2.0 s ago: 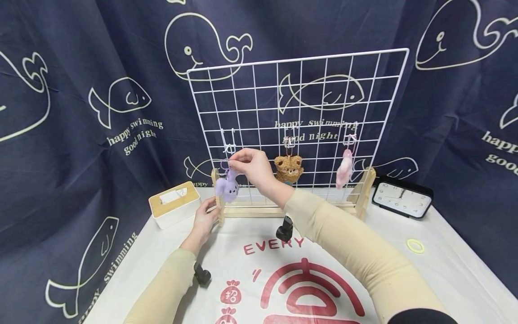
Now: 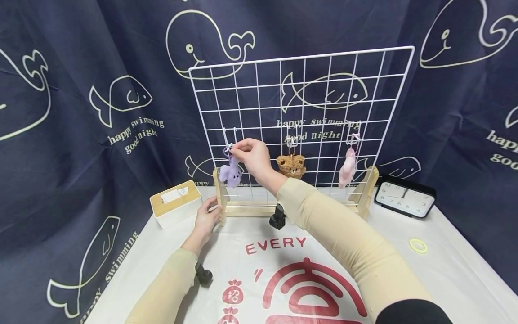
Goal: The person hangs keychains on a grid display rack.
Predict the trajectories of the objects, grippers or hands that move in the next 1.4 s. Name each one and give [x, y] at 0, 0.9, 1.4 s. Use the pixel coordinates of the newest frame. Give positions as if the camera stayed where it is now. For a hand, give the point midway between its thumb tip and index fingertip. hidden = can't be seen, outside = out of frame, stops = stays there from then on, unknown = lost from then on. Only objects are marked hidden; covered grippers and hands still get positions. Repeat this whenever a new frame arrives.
right hand: [236, 150] [241, 151] [244, 168]

